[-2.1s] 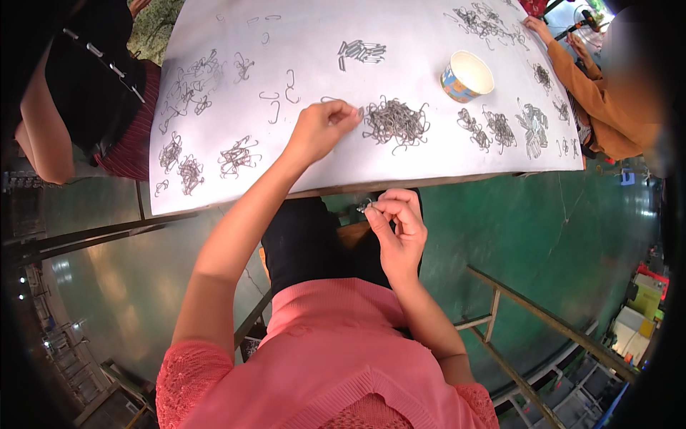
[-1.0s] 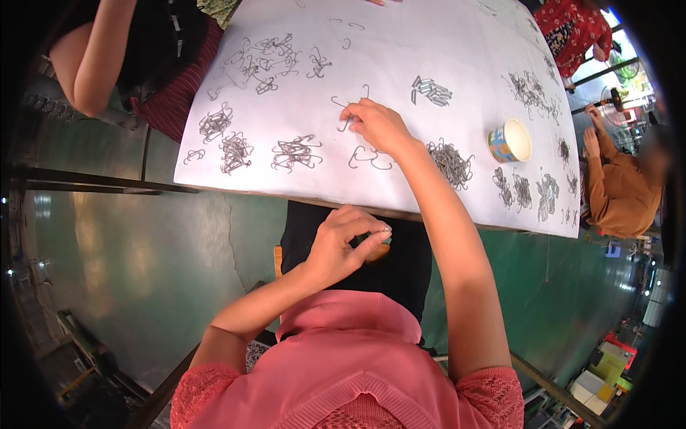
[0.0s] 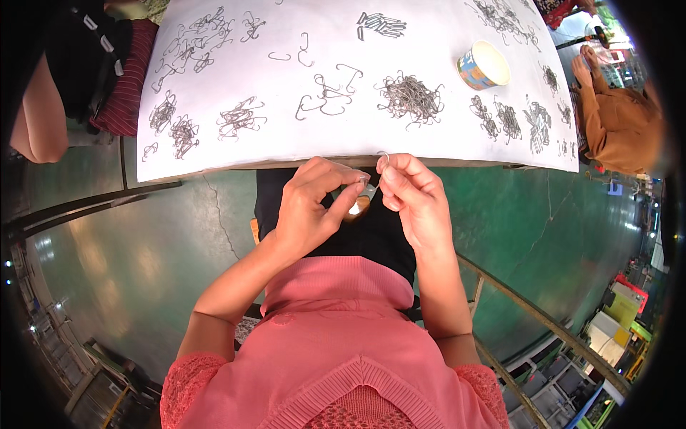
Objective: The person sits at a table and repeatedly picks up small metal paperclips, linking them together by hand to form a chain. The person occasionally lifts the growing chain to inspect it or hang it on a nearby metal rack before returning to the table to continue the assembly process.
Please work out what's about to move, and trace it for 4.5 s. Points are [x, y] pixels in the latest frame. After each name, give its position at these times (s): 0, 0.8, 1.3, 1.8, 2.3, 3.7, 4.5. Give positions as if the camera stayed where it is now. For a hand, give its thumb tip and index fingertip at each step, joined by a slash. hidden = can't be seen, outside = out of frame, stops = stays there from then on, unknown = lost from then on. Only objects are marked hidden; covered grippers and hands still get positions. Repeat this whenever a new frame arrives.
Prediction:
chain of linked metal clips and hooks: [363, 182] [384, 174] [368, 186] [364, 193] [357, 189] [338, 194] [373, 176]
wire S-hook: [280, 57] [280, 57] [280, 57] [280, 57] [280, 57] [279, 68] [384, 171]
left hand: [355, 187]/[359, 181] [358, 41]/[354, 34] [334, 43]/[333, 38] [337, 46]/[339, 41] [350, 44]/[350, 41] [347, 199]/[352, 187] [364, 183]/[370, 159]
right hand: [388, 167]/[382, 167] [393, 182]/[396, 180] [379, 192]/[383, 191] [368, 196]/[373, 195] [360, 193]/[364, 191] [286, 68]/[291, 64] [389, 171]/[385, 170]

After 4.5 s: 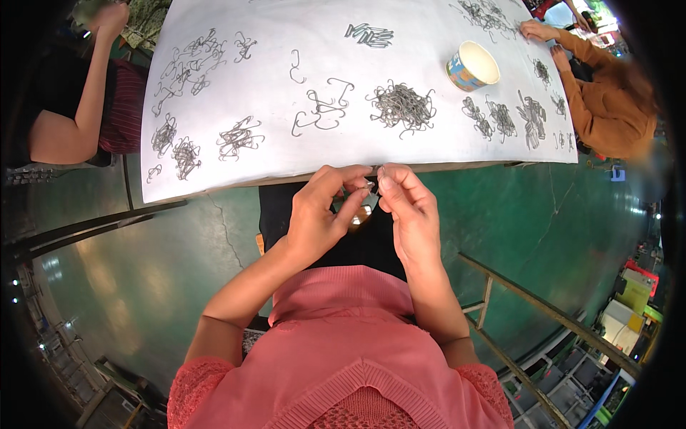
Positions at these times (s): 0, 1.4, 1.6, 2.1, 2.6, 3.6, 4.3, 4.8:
chain of linked metal clips and hooks: [369, 186] [398, 173] [383, 184] [358, 191] [343, 200] [351, 182] [378, 179] [365, 181]
pile of silver paperclips: [370, 35] [350, 74] [345, 62] stops
wire S-hook: [296, 59] [296, 59] [296, 59] [296, 59] [296, 59] [363, 154] hidden hidden
silver paperclip: hidden hidden [348, 50] [358, 171] hidden hidden hidden hidden
left hand: [361, 193]/[365, 170] [350, 56]/[351, 52] [345, 58]/[342, 51] [355, 180]/[357, 172] [342, 205]/[343, 195] [345, 188]/[346, 179] [324, 105]/[324, 97] [316, 60]/[316, 55]
right hand: [384, 180]/[380, 179] [403, 188]/[403, 188] [389, 190]/[388, 189] [364, 199]/[371, 193] [317, 78]/[320, 77] [366, 163]/[365, 162] [384, 185]/[391, 182] [371, 190]/[376, 185]

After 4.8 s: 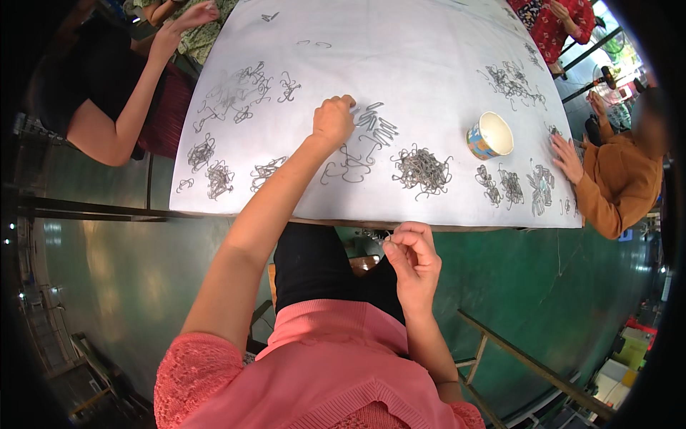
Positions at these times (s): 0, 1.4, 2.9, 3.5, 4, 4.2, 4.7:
chain of linked metal clips and hooks: [379, 235] [357, 233] stops
small tangle of wire hooks: [288, 87] [288, 87] [288, 87] [324, 124] [320, 122] [320, 122] [323, 113]
left hand: [351, 113]/[351, 108] [357, 240]/[354, 234] stops
right hand: [384, 244]/[389, 240] [319, 98]/[310, 95] [344, 118]/[347, 116] [329, 117]/[334, 116] [325, 137]/[328, 137] [421, 155]/[422, 155] [343, 116]/[335, 113]

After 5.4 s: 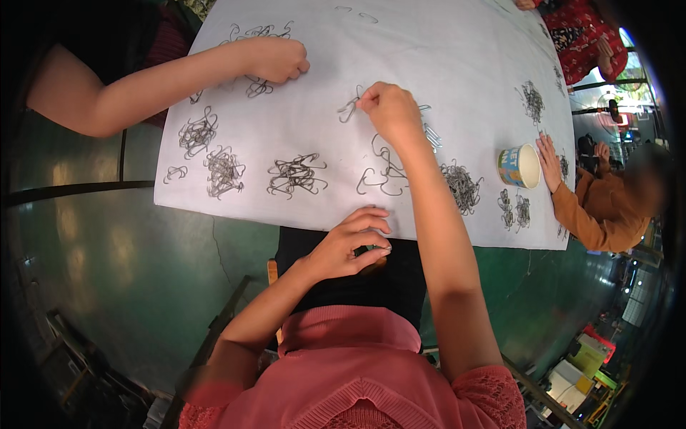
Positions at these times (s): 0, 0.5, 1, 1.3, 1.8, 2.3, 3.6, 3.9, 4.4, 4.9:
small tangle of wire hooks: [352, 105] [357, 114] [352, 115] [356, 114] [351, 114] [354, 119] stops
wire S-hook: hidden hidden hidden hidden hidden [387, 96] [388, 96] [388, 96] [388, 96] [392, 115]
right hand: [362, 101]/[368, 103] [381, 103]/[380, 102] [375, 95]/[370, 97] [378, 97]/[378, 98] [371, 85]/[367, 87] [395, 115]/[394, 106] [371, 128]/[374, 129] [377, 130]/[381, 127] [441, 148]/[444, 149] [397, 117]/[397, 119]

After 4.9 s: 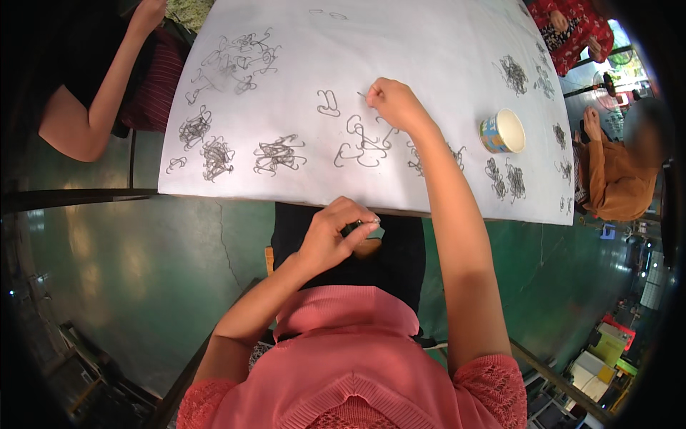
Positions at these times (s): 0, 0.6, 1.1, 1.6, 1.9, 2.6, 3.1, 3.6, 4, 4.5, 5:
chain of linked metal clips and hooks: [372, 222] [388, 228] [399, 232] [412, 226] [411, 228] [396, 225] [394, 222] [375, 218] [375, 225] [381, 224] [400, 227]
wire S-hook: [364, 97] [401, 227] hidden hidden hidden hidden hidden hidden hidden hidden hidden
wire S-hook: hidden [331, 100] [331, 100] [331, 100] [331, 100] [331, 100] [331, 100] [331, 100] [330, 97] [399, 202] [415, 223]
silver paperclip: hidden hidden hidden hidden hidden [364, 99] [393, 205] hidden hidden hidden hidden
left hand: [372, 227]/[371, 221] [381, 232]/[381, 225] [374, 153]/[378, 145] [373, 101]/[366, 92] [363, 101]/[358, 93] [361, 103]/[360, 94] [391, 210]/[391, 207] [374, 227]/[373, 217] [373, 233]/[373, 226] [378, 230]/[377, 222] [391, 232]/[393, 225]
right hand: [370, 99]/[372, 101] [399, 227]/[400, 228] [405, 233]/[411, 234] [410, 232]/[415, 233] [409, 231]/[415, 232] [393, 230]/[400, 230] [391, 227]/[399, 228] [377, 174]/[379, 167] [329, 116]/[335, 113] [401, 202]/[397, 204] [409, 224]/[409, 224]

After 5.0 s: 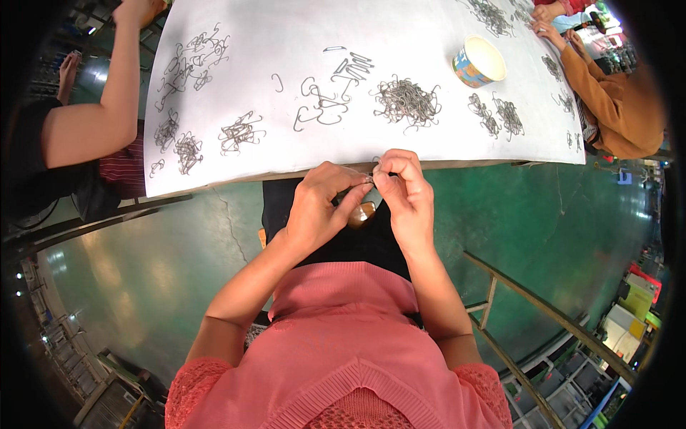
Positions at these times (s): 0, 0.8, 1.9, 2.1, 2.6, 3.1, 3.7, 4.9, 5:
chain of linked metal clips and hooks: [369, 179] [375, 185] [360, 174] [354, 161] [363, 197] [356, 181] [370, 175] [366, 169] [365, 169]
wire S-hook: [278, 83] [278, 83] [278, 83] [278, 83] [280, 81] [342, 124] [386, 163] hidden hidden
silver paperclip: [334, 48] hidden [364, 151] [357, 159] hidden hidden hidden hidden hidden
left hand: [363, 187]/[364, 179] [318, 49]/[315, 49] [356, 157]/[359, 152] [351, 169]/[353, 159] [360, 202]/[362, 193] [351, 187]/[353, 181] [367, 178]/[368, 160] [372, 143]/[377, 143] [370, 145]/[375, 144]
right hand: [376, 173]/[377, 174] [378, 188]/[383, 186] [360, 175]/[365, 170] [373, 162]/[376, 153] [289, 80]/[294, 76] [357, 116]/[356, 118] [389, 167]/[391, 168] [380, 167]/[391, 157] [377, 167]/[389, 158]

